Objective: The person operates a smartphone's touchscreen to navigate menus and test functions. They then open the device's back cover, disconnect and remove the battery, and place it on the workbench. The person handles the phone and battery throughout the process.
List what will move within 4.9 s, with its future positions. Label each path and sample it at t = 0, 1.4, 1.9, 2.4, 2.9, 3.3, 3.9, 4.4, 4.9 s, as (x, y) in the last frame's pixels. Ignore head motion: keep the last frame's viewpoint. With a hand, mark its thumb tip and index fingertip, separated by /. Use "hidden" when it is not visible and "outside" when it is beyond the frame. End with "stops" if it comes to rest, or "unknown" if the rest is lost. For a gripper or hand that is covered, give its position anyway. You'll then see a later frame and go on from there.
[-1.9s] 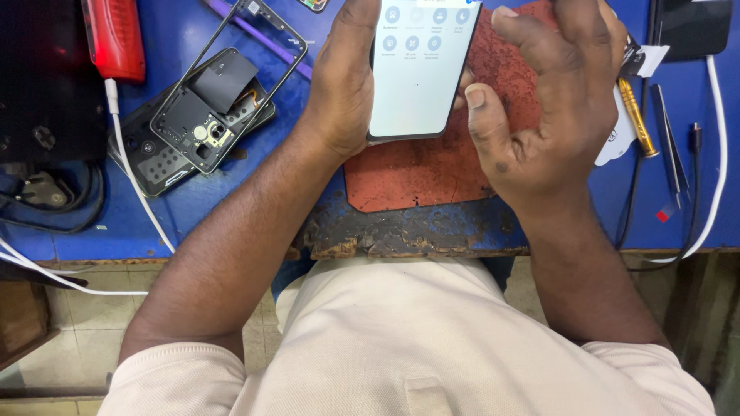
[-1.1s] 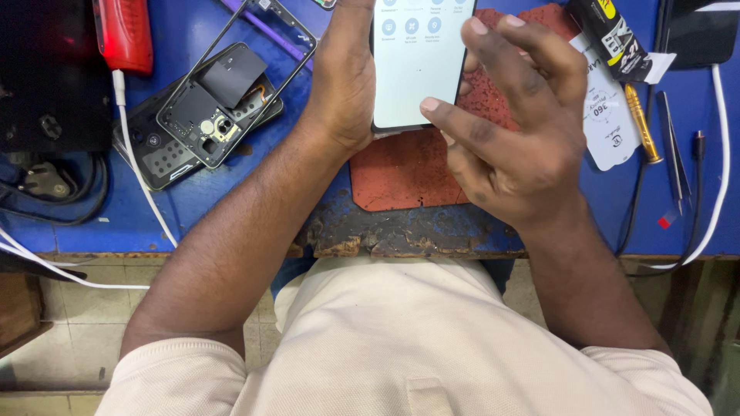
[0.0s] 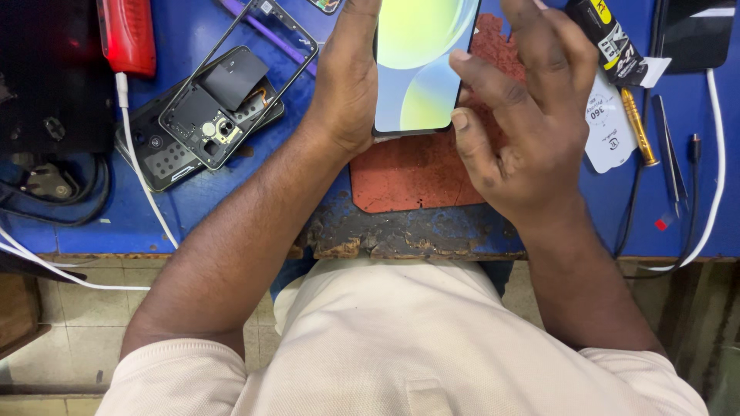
smartphone with lit screen and exposed back: (425, 39) (459, 38) (396, 88) (399, 96) stops
left hand: outside/(438, 2) outside (408, 83)/(405, 53) (412, 97)/(403, 61) (414, 100)/(407, 66) (414, 96)/(404, 62) (412, 92)/(405, 57) (406, 93)/(403, 53) (396, 94)/(397, 50)
right hand: (458, 109)/(456, 67) (467, 97)/(517, 9) (440, 138)/(458, 81) (449, 117)/(454, 111) (449, 121)/(452, 113) (448, 120)/(453, 114) (449, 116)/(456, 113) (446, 112)/(455, 113) (450, 109)/(451, 103)

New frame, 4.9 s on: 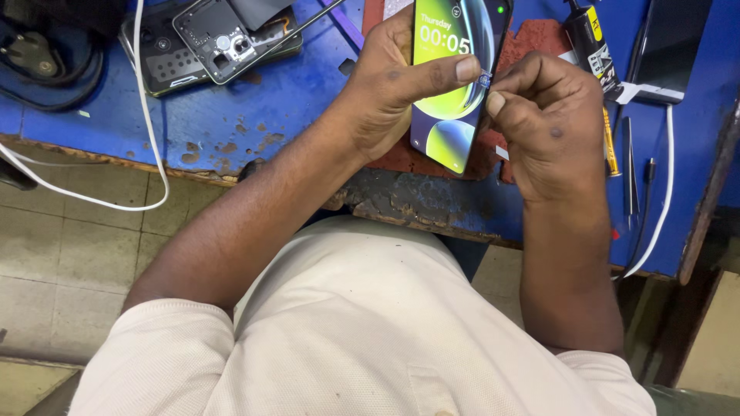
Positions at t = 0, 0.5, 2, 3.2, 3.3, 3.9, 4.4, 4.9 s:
smartphone with lit screen and exposed back: (458, 76) (458, 74) (457, 71) (466, 57) (472, 58) (451, 68) (422, 88) (422, 87)
left hand: (468, 68)/(471, 28) (469, 66)/(470, 26) (470, 64)/(471, 31) (477, 28)/(482, 7) (452, 8)/outside (443, 107)/(453, 12) (389, 127)/(442, 45) (390, 128)/(439, 45)
right hand: (495, 102)/(501, 96) (492, 98)/(500, 100) (493, 94)/(498, 103) (483, 94)/(495, 64) (495, 97)/(503, 70) (440, 128)/(462, 106) (425, 175)/(456, 133) (422, 169)/(458, 120)

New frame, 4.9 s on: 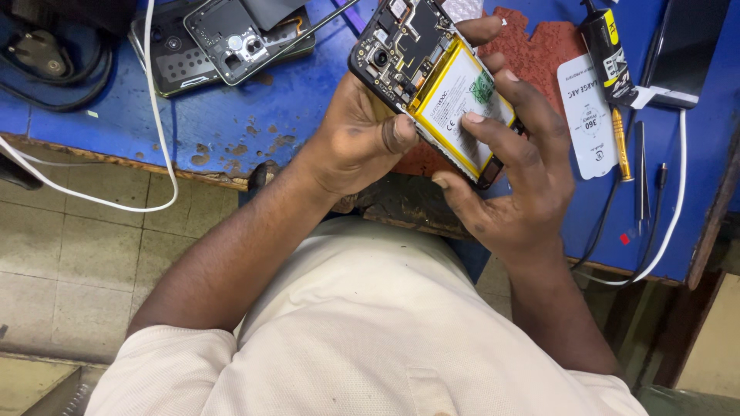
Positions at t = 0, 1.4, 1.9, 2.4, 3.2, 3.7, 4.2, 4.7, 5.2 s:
smartphone with lit screen and exposed back: (435, 86) (474, 70) (478, 76) (480, 73) (444, 83) (437, 106) (455, 112) (511, 130) (523, 127)
left hand: (404, 128)/(455, 43) (394, 35)/(446, 21) (442, 77)/(445, 74) (447, 88)/(441, 87) (390, 70)/(454, 77) (397, 90)/(469, 135) (412, 92)/(487, 131) (452, 128)/(481, 133) (461, 131)/(484, 146)
right hand: (428, 170)/(470, 122) (536, 114)/(465, 98) (509, 109)/(477, 78) (505, 113)/(486, 65) (474, 157)/(491, 127) (513, 132)/(507, 121) (514, 137)/(510, 141) (527, 142)/(513, 135) (537, 144)/(525, 141)

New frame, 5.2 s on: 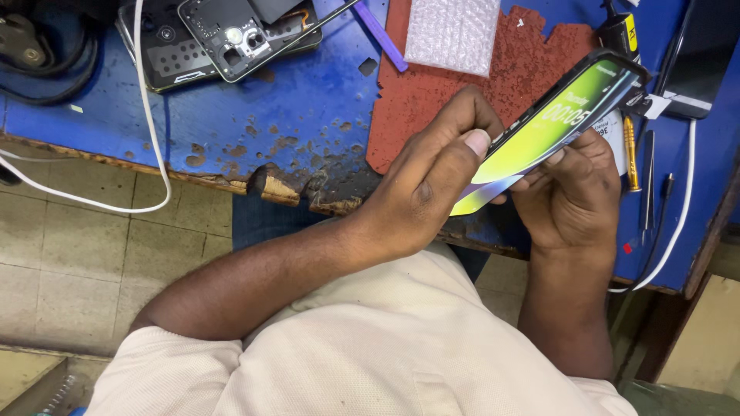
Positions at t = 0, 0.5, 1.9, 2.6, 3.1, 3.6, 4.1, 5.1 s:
smartphone with lit screen and exposed back: (541, 134) (542, 132) (511, 122) (440, 102) (446, 105) (449, 113) (454, 118) (507, 121)
left hand: (475, 138)/(498, 154) (476, 133)/(495, 152) (450, 110)/(484, 126) (395, 91)/(475, 147) (401, 89)/(477, 149) (410, 95)/(480, 150) (410, 90)/(485, 150) (446, 110)/(493, 104)
right hand: (554, 151)/(542, 147) (555, 149)/(543, 145) (544, 147)/(531, 141) (543, 148)/(538, 156) (548, 154)/(537, 164) (548, 162)/(538, 173) (539, 156)/(536, 168) (549, 147)/(538, 144)

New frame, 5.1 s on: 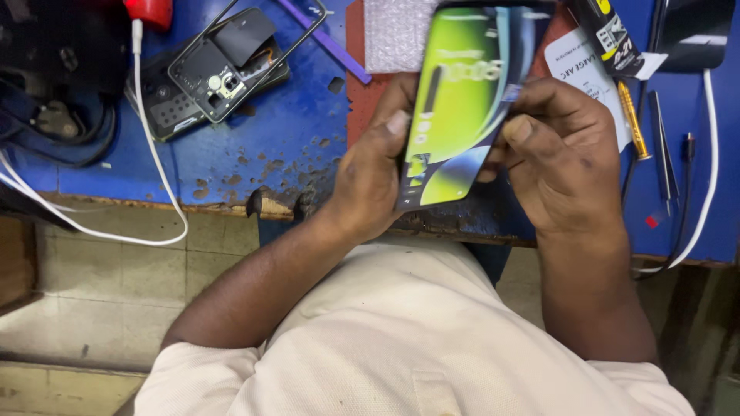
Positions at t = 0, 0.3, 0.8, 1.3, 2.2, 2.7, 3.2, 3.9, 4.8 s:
smartphone with lit screen and exposed back: (468, 106) (475, 113) (474, 113) (476, 113) (456, 122) (396, 126) (387, 131) stops
left hand: (399, 110)/(453, 92) (421, 125)/(446, 127) (415, 120)/(439, 129) (416, 119)/(438, 136) (390, 101)/(452, 101) (346, 103)/(434, 132) (341, 106)/(423, 154) (343, 108)/(426, 166) (339, 106)/(422, 161)
right hand: (520, 122)/(509, 121) (514, 113)/(501, 115) (509, 119)/(499, 121) (507, 123)/(497, 122) (520, 134)/(503, 127) (480, 148)/(484, 154) (470, 155)/(483, 155) stops

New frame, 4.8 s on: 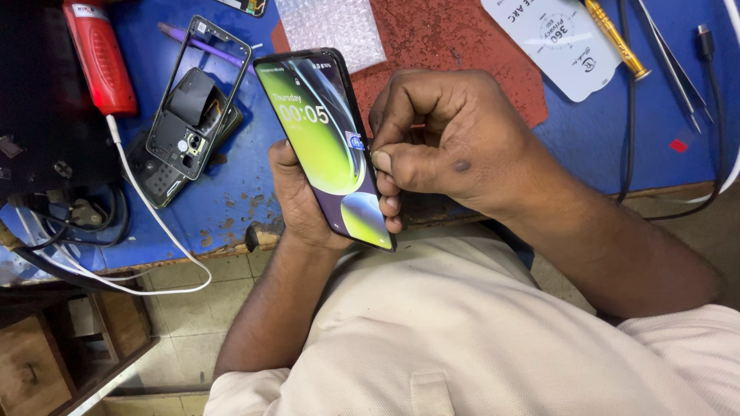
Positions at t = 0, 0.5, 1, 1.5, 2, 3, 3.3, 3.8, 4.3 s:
smartphone with lit screen and exposed back: (328, 147) (330, 148) (343, 149) stops
left hand: (276, 140)/(376, 162) (276, 141)/(376, 159) (297, 136)/(392, 161) (287, 138)/(392, 162) stops

